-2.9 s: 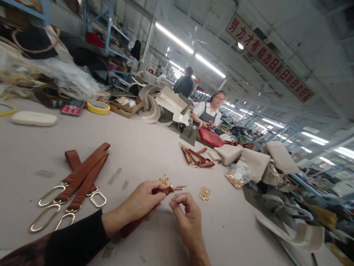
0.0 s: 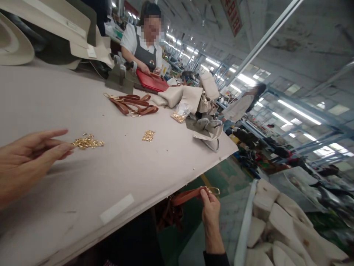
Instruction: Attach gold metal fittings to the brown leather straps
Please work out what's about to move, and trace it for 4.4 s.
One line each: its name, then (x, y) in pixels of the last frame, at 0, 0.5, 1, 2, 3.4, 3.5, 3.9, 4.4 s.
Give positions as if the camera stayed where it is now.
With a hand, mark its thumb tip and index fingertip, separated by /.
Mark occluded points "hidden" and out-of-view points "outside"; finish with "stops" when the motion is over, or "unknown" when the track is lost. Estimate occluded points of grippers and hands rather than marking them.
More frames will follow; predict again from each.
right hand: (201, 189)/(199, 188) (141, 160)/(140, 155) (114, 185)/(105, 178) (58, 157)/(56, 159) (36, 146)/(26, 153) (38, 139)/(32, 144) (42, 140)/(34, 142) (52, 154)/(39, 155)

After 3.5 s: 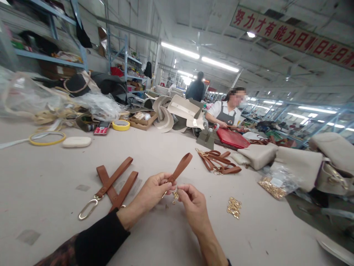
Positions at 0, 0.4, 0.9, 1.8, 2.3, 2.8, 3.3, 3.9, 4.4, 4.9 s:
brown leather strap with gold ring: (176, 173) (177, 180) (167, 166) (172, 173) (177, 177) (181, 184) (184, 185) (187, 184) (184, 180) (185, 191)
left hand: (176, 185)/(176, 179) (179, 190)/(180, 185) (167, 174)/(169, 171) (171, 182)/(173, 176) (175, 188)/(178, 182) (181, 194)/(185, 190) (183, 194)/(188, 188) (187, 195)/(184, 192) (181, 187)/(183, 184) (185, 199)/(184, 196)
right hand: (178, 190)/(173, 191) (178, 191)/(174, 190) (175, 201)/(170, 198) (172, 208)/(168, 212) (181, 197)/(179, 203) (181, 191)/(179, 197) (183, 193)/(184, 195) (186, 192)/(188, 193) (233, 210)/(224, 201) (235, 210)/(225, 200)

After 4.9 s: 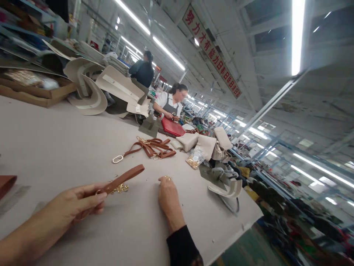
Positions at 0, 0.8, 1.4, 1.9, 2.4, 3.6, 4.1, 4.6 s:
brown leather strap with gold ring: (113, 184) (122, 189) (127, 187) (128, 185) (127, 193) outside hidden hidden
left hand: (112, 193)/(112, 190) (110, 201)/(115, 202) unknown
right hand: (167, 187)/(160, 182) (120, 202)/(116, 203) (123, 200)/(119, 197) (122, 200)/(130, 191) (116, 203)/(111, 197) outside outside (168, 227)/(163, 221)

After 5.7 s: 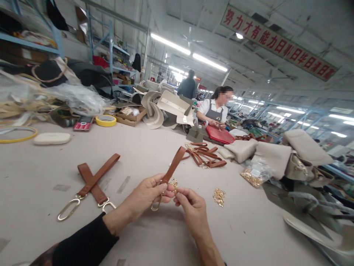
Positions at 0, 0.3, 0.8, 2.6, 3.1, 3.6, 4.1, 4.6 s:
brown leather strap with gold ring: (169, 174) (174, 182) (178, 188) (178, 190) (181, 188) (179, 191) (181, 193) (186, 195)
left hand: (172, 185)/(174, 181) (176, 195)/(179, 191) (175, 199)/(182, 200) (170, 201)/(173, 198) (171, 198)/(173, 198) (174, 203)/(179, 203) (176, 204)/(182, 204) (176, 210)/(180, 210)
right hand: (178, 193)/(174, 191) (177, 195)/(176, 193) (173, 199)/(172, 199) (226, 208)/(224, 207) (217, 205)/(217, 207) (180, 203)/(176, 208) (182, 201)/(185, 197) (180, 204)/(181, 196)

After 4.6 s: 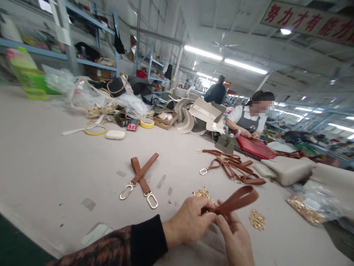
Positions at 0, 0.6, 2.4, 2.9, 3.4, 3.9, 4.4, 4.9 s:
brown leather strap with gold ring: (227, 206) (235, 214) hidden hidden hidden hidden hidden hidden
brown leather strap with gold ring: (142, 172) (142, 172) (179, 163) (198, 178) (207, 187) (215, 193) (218, 199) (218, 203)
left hand: (214, 218)/(219, 220) (221, 224)/(232, 216) (188, 177)/(189, 172) (207, 188)/(205, 182) (211, 195)/(212, 191) (216, 202)/(221, 201) (217, 207)/(226, 205) (220, 210)/(228, 208)
right hand: (217, 213)/(216, 205) (220, 220)/(215, 212) outside (217, 209)/(210, 202) (225, 206)/(223, 204) (221, 207)/(216, 201) (217, 208)/(216, 207) (219, 211)/(223, 214)

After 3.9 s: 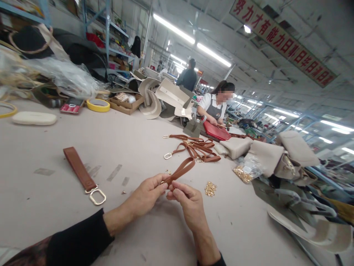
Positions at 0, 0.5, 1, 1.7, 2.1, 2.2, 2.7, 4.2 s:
brown leather strap with gold ring: (175, 176) (177, 181) (179, 184) (174, 174) (176, 182) (178, 182) (179, 183) (183, 190)
left hand: (171, 185)/(177, 183) (172, 189)/(181, 186) (174, 192)/(183, 188) (168, 179)/(172, 176) (173, 188)/(173, 181) (174, 190)/(175, 186) (170, 189)/(171, 191) (171, 197)/(174, 200)
right hand: (175, 189)/(172, 184) (172, 191)/(171, 190) (173, 192)/(178, 194) (211, 195)/(207, 187) (210, 193)/(204, 187) (210, 193)/(204, 187) (193, 192)/(194, 191) (176, 195)/(176, 190)

